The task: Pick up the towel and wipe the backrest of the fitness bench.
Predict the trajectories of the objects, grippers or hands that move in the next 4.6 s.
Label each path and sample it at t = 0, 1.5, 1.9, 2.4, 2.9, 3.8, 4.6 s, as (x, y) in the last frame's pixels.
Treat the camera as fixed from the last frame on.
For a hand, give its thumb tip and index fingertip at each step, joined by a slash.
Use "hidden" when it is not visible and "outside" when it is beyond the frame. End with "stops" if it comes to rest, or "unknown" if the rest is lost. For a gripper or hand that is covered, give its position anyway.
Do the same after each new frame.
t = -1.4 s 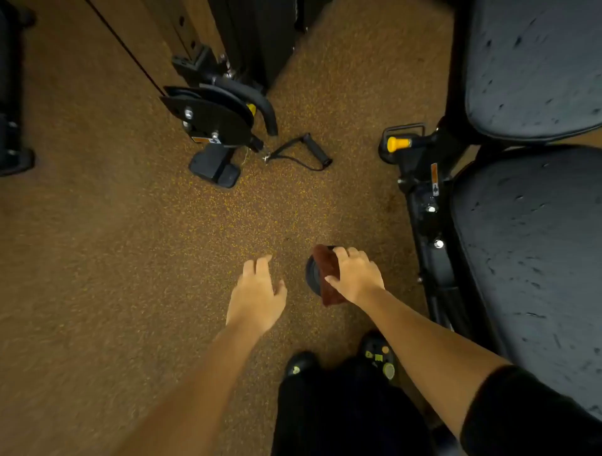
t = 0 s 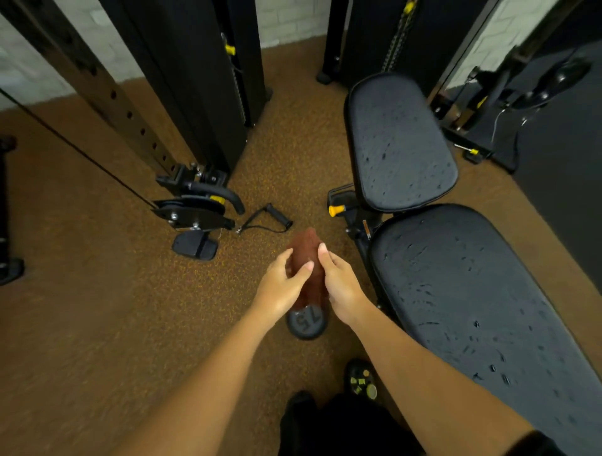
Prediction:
brown towel: (308, 265) (410, 101) (405, 105) (400, 103) (399, 95) (418, 109) (427, 125)
left hand: (312, 262)/(295, 246) (370, 121)/(365, 78) (366, 130)/(367, 82) stops
right hand: (320, 247)/(303, 252) (413, 82)/(416, 74) (395, 110)/(399, 95) (399, 112)/(398, 87) (399, 107)/(395, 80) (413, 116)/(416, 90) (424, 129)/(428, 106)

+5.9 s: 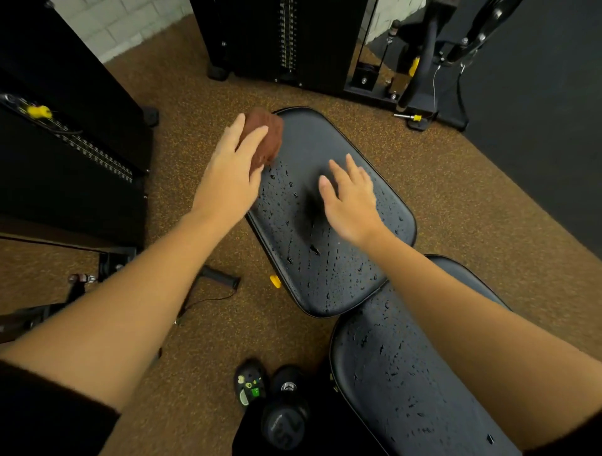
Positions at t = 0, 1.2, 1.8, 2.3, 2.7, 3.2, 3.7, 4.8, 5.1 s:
brown towel: (262, 137) (269, 163) (289, 208) (278, 204) (293, 243) (288, 212) (300, 243) (306, 239) (319, 253)
left hand: (258, 161)/(259, 122) (264, 182)/(269, 142) (268, 238)/(289, 201) (276, 220)/(280, 183) (282, 211)/(298, 223) (212, 201)/(219, 188) (228, 204)/(222, 177) (292, 232)/(279, 182) (288, 264)/(295, 189)
right hand: (324, 174)/(331, 160) (321, 189)/(329, 158) (321, 188)/(330, 158) (321, 188)/(330, 163) (281, 226)/(295, 191) (270, 220)/(290, 185) (290, 243)/(306, 209) (300, 237)/(314, 205) (312, 254)/(325, 221)

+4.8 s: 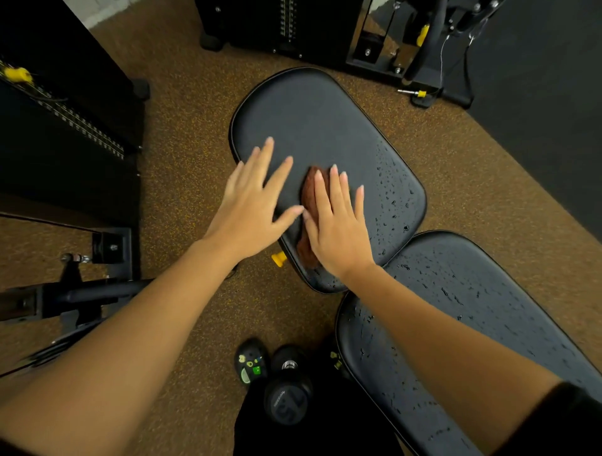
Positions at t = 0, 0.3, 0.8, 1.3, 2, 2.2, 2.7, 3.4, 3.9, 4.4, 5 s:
brown towel: (314, 212) (328, 226) (329, 207) (342, 200) (375, 195) (371, 168) (384, 179) (389, 216) (389, 224) (367, 243) (323, 209)
left hand: (301, 203)/(287, 148) (295, 238)/(303, 158) (294, 237)/(304, 157) (292, 239)/(303, 158) (322, 212)/(338, 140) (322, 212)/(338, 140) (322, 211)/(338, 141) (323, 211)/(339, 141) (331, 209)/(339, 141) (403, 232)/(370, 187) (328, 234)/(333, 200)
right hand: (308, 210)/(322, 177) (320, 228)/(334, 193) (321, 206)/(330, 172) (334, 193)/(349, 159) (380, 189)/(379, 154) (379, 147)/(383, 117) (394, 166)/(399, 134) (398, 220)/(403, 181) (392, 215)/(399, 185) (423, 195)/(357, 198) (417, 222)/(427, 203)

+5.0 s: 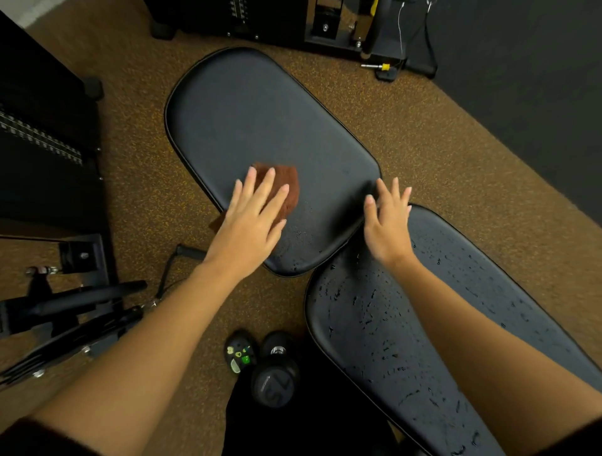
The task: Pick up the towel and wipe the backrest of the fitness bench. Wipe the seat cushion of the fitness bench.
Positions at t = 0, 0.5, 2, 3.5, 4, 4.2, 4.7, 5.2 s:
brown towel: (273, 193) (295, 220) (334, 212) (275, 250) (314, 292) (321, 312) (350, 365) (409, 342)
left hand: (280, 218)/(281, 183) (286, 248)/(305, 217) (347, 239)/(350, 205) (276, 273)/(273, 238) (300, 268)/(301, 268) (295, 281)/(311, 280) (315, 346)/(313, 339) (408, 343)/(402, 326)
right hand: (369, 196)/(379, 177) (351, 209)/(366, 178) (377, 199)/(385, 179) (358, 231)/(360, 212) (332, 283)/(318, 262) (323, 327)/(321, 299) (369, 343)/(350, 333) (424, 326)/(390, 311)

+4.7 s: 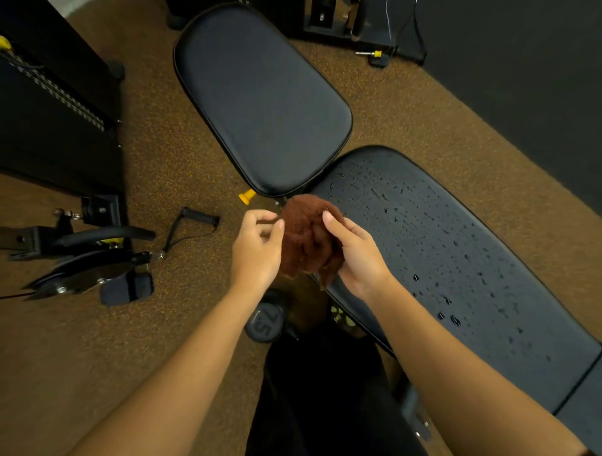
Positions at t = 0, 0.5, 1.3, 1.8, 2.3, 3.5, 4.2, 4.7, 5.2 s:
brown towel: (309, 238) (357, 220) (392, 171) (378, 176) (375, 171) (356, 176) (332, 180) (314, 198) (307, 210)
left hand: (280, 217)/(280, 214) (355, 218)/(353, 211) (307, 172)/(295, 133) (305, 177)/(296, 137) (304, 176)/(296, 137) (305, 174)/(296, 136) (302, 173)/(295, 137) (295, 170)/(294, 137) (295, 170)/(294, 137)
right hand: (323, 217)/(313, 221) (366, 201)/(345, 201) (378, 188)/(377, 163) (380, 194)/(367, 174) (377, 187)/(366, 167) (359, 191)/(346, 170) (333, 197)/(320, 180) (313, 212)/(302, 195) (311, 233)/(299, 214)

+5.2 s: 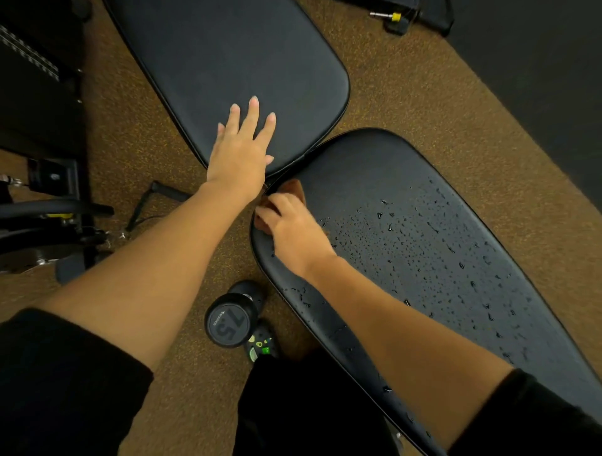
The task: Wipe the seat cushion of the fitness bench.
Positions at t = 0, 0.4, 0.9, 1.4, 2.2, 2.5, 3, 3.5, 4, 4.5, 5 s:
brown towel: (279, 204) (285, 210) (304, 273) (321, 241) (324, 232) (347, 250) (323, 265) (314, 273) (319, 280) (316, 291) (333, 271)
left hand: (267, 151)/(268, 106) (269, 153)/(269, 106) (266, 183)/(253, 154) (340, 259)/(330, 223) (312, 254)/(328, 227) (337, 270)/(353, 244) (311, 295)/(328, 267) (307, 308)/(315, 279) (316, 313)/(321, 282) (317, 324)/(321, 290) (334, 299)/(339, 268)
right hand: (282, 234)/(269, 209) (289, 238)/(273, 212) (298, 266)/(287, 233) (369, 217)/(314, 225) (388, 244)/(399, 210) stops

